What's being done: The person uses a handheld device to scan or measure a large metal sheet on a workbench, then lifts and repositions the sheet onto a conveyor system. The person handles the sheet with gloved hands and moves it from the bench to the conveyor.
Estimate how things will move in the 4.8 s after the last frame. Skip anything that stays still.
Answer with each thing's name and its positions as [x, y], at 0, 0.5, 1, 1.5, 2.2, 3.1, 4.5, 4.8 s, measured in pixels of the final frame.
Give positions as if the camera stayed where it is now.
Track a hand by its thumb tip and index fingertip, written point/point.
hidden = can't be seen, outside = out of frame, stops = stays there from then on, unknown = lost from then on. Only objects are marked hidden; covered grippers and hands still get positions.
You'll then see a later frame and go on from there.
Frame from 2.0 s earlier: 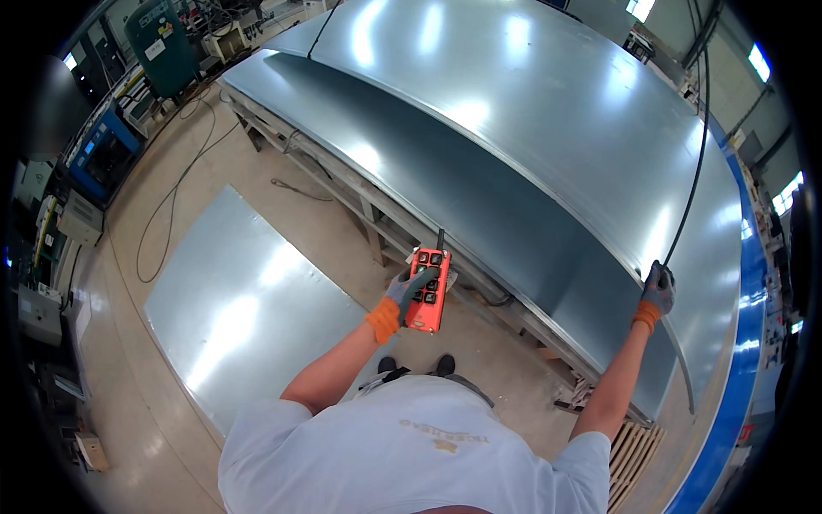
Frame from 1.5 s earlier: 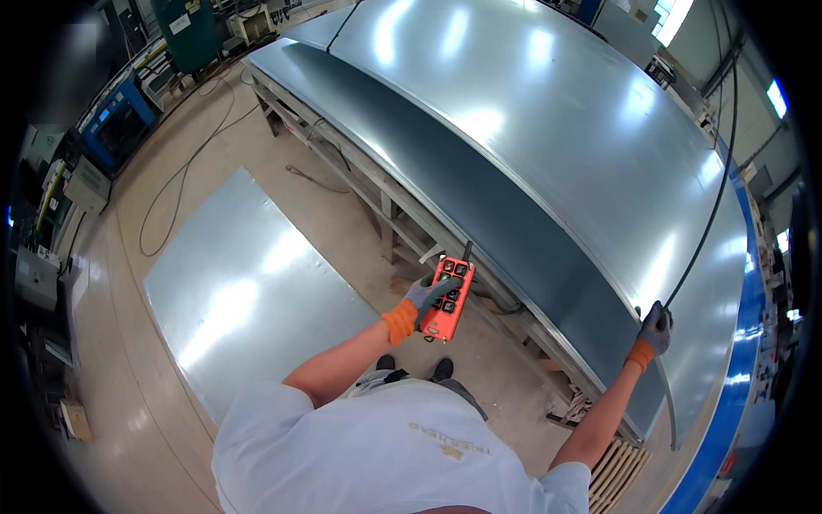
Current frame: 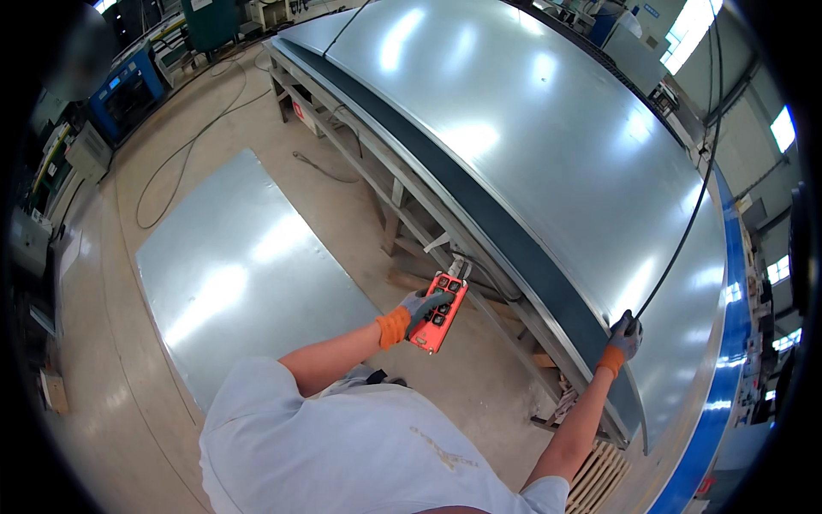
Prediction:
red crane remote control: [438, 312] [431, 315] [424, 313] [473, 302] [539, 330] [652, 439] [697, 394] [715, 349]
large galvanized metal sheet: [546, 148] [550, 155] [569, 200] [596, 221] [569, 203] stops
kinked black wire rope sling: [696, 212] [677, 222] [617, 212] [615, 173] [581, 152] stops
left hand: [450, 294]/[446, 299] [443, 298]/[441, 303] [427, 294]/[430, 301] [482, 286]/[482, 293] [552, 323]/[547, 329] [661, 435]/[654, 436] [701, 385]/[698, 387] [718, 341]/[715, 344]
right hand: [626, 315]/[635, 318] [614, 310]/[612, 320] [591, 280]/[599, 288] [580, 285]/[592, 289] [573, 362]/[588, 365] [561, 492]/[554, 493] [652, 434]/[647, 437] [662, 425]/[658, 428]

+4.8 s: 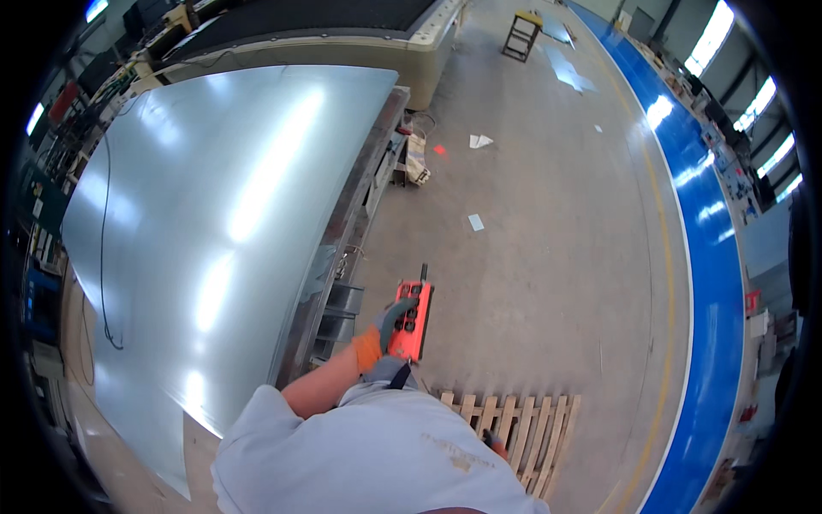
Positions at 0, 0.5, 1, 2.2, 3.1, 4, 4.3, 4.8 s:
red crane remote control: [411, 320] [426, 207] [445, 112] [384, 38] [278, 79] [277, 78] [277, 47] [275, 45]
black wire rope sling: [89, 192] [89, 192] [89, 192] [89, 192] [89, 192] [89, 192] [124, 89] [127, 76]
left hand: [410, 302]/[418, 306] [421, 191]/[429, 194] [439, 102]/[445, 108] [375, 34]/[376, 36] [268, 81]/[266, 84] [271, 75]/[271, 87] [263, 55]/[264, 66] [261, 53]/[261, 64]
right hand: [480, 430]/[481, 432] [498, 343]/[495, 351] [536, 191]/[536, 198] [469, 66]/[471, 70] [327, 35]/[324, 36] [116, 90]/[113, 94] [84, 106]/[81, 111] [79, 83]/[78, 86]

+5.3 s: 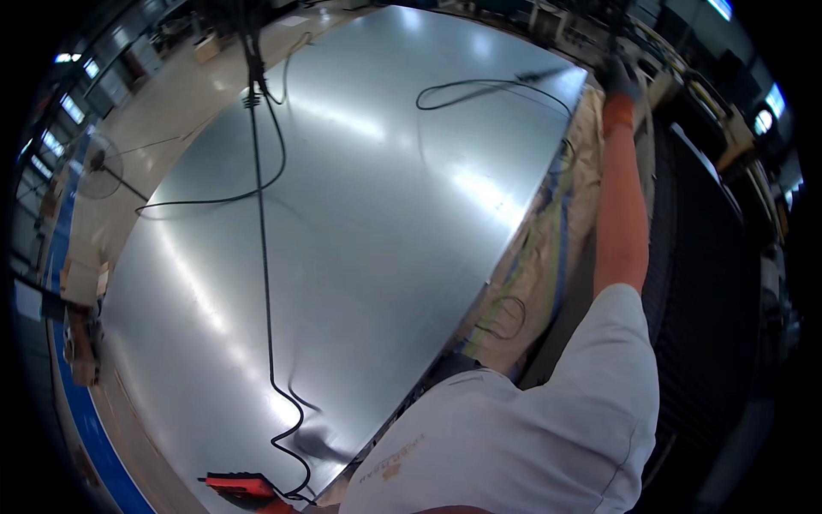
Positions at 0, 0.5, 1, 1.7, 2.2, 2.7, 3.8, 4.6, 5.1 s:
red crane remote control: [240, 486] [199, 432] [202, 447] [231, 493] outside [295, 502] outside outside [321, 499]
kinked black wire rope sling: [268, 315] [268, 315] [268, 315] [268, 315] [266, 288] [263, 279] [241, 279] [438, 348] [495, 315]
black wire rope sling: [462, 85] [606, 263] [533, 248] [557, 124] stops
left hand: [217, 472]/[214, 459] [181, 432]/[175, 413] [192, 449]/[178, 429] [207, 493]/[224, 486] outside/[253, 505] outside/[273, 496] outside/[253, 500] outside/[274, 503] [298, 490]/[303, 480]

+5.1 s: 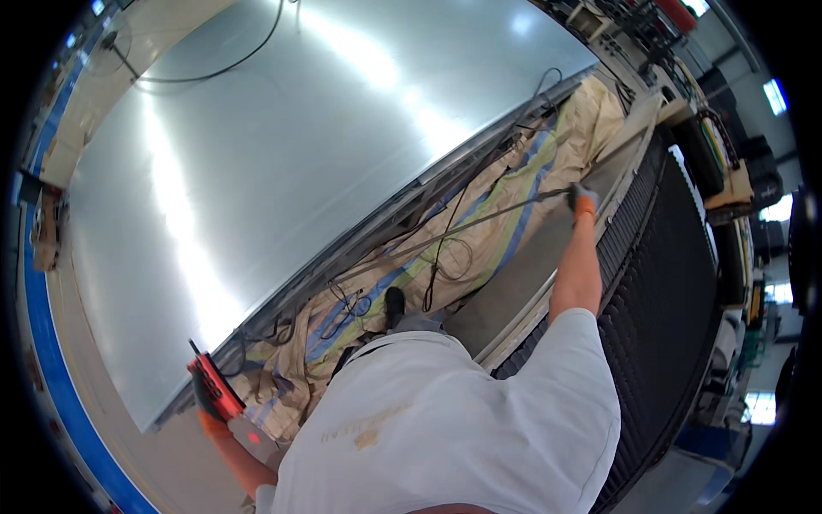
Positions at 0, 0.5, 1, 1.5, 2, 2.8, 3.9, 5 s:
red crane remote control: [217, 385] [235, 373] [259, 334] [400, 229] [478, 151] [487, 162] [506, 144] [515, 128]
kinked black wire rope sling: [430, 242] [339, 312] stops
black wire rope sling: [495, 154] [495, 154] [495, 154] [552, 80] [571, 119] [549, 78] [563, 95] [593, 117]
left hand: [197, 370]/[206, 361] [208, 365]/[217, 346] [230, 321]/[238, 300] [392, 213]/[366, 204] [461, 122]/[460, 132] [464, 136]/[465, 141] [487, 122]/[493, 135] [498, 102]/[497, 119]
right hand: [570, 180]/[570, 186] [489, 228]/[493, 235] [530, 158]/[537, 165] [532, 84]/[538, 93] [560, 137]/[562, 137] [543, 102]/[546, 102] [559, 115]/[560, 104] [569, 105]/[566, 105]

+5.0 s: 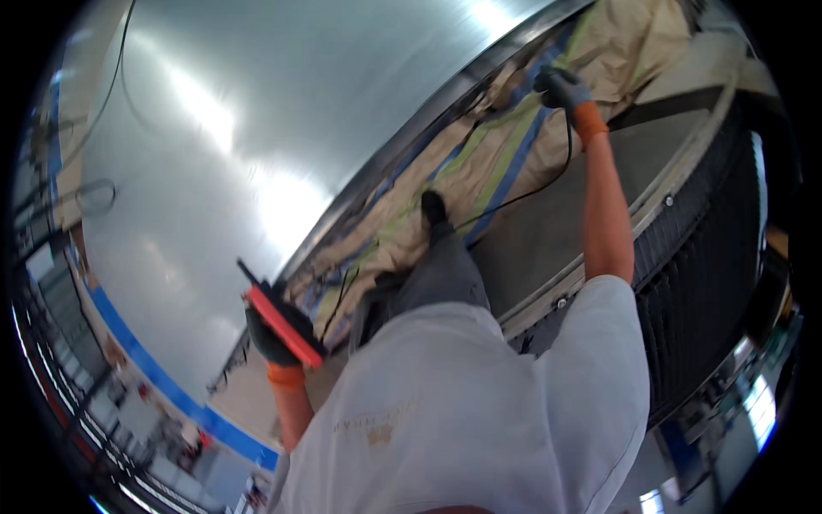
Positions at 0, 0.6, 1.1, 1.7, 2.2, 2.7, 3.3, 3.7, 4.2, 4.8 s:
red crane remote control: [284, 325] [240, 259] [239, 240] [259, 214] [249, 328] [294, 423] [268, 441] [251, 440] [223, 422] [202, 419]
kinked black wire rope sling: [331, 266] [331, 266] [331, 266] [331, 266] [331, 266] [331, 266] [217, 402] [218, 398] [206, 403] [201, 412]
black wire rope sling: [566, 148] [528, 134] [523, 52] hidden hidden hidden hidden hidden hidden hidden
left hand: [245, 309]/[279, 282] [208, 254]/[219, 230] [207, 233]/[224, 214] [234, 212]/[247, 202] [229, 326]/[235, 314] [290, 433]/[282, 420] [266, 450]/[261, 435] [247, 447]/[243, 436] [214, 424]/[214, 412] [193, 419]/[195, 410]
right hand: [539, 76]/[534, 71] [534, 85]/[534, 87] [535, 42]/[559, 52] [518, 113]/[522, 98] [269, 205]/[258, 190] [203, 305]/[199, 296] [223, 382]/[225, 383] [239, 392]/[237, 385] [232, 390]/[232, 381] [229, 377]/[230, 371]

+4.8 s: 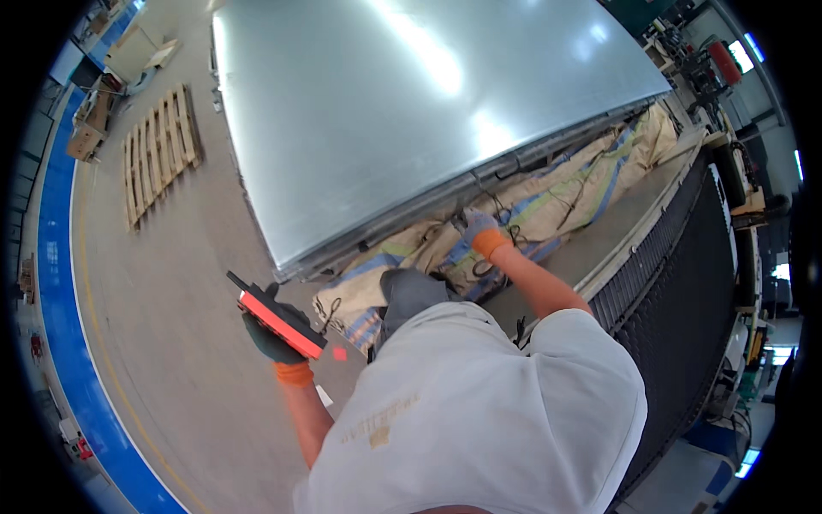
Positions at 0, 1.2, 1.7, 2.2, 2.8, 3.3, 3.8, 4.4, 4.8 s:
red crane remote control: [281, 323] [161, 324] [183, 275] [169, 236] [248, 140] hidden hidden hidden hidden
kinked black wire rope sling: [478, 193] outside stops
left hand: [242, 311]/[273, 285] [146, 320]/[156, 312] [172, 268]/[181, 270] [160, 233]/[172, 232] [139, 236]/[142, 247] [163, 154]/[165, 159] [195, 75]/[198, 73] [229, 14]/[228, 11] [229, 11]/[228, 12]
right hand: [456, 224]/[466, 212] [409, 262]/[416, 263] [187, 288]/[192, 283] [171, 245]/[174, 247] [247, 145]/[252, 146] [246, 152]/[249, 152] [246, 177]/[252, 181] [209, 156]/[215, 161] [201, 187]/[203, 192]

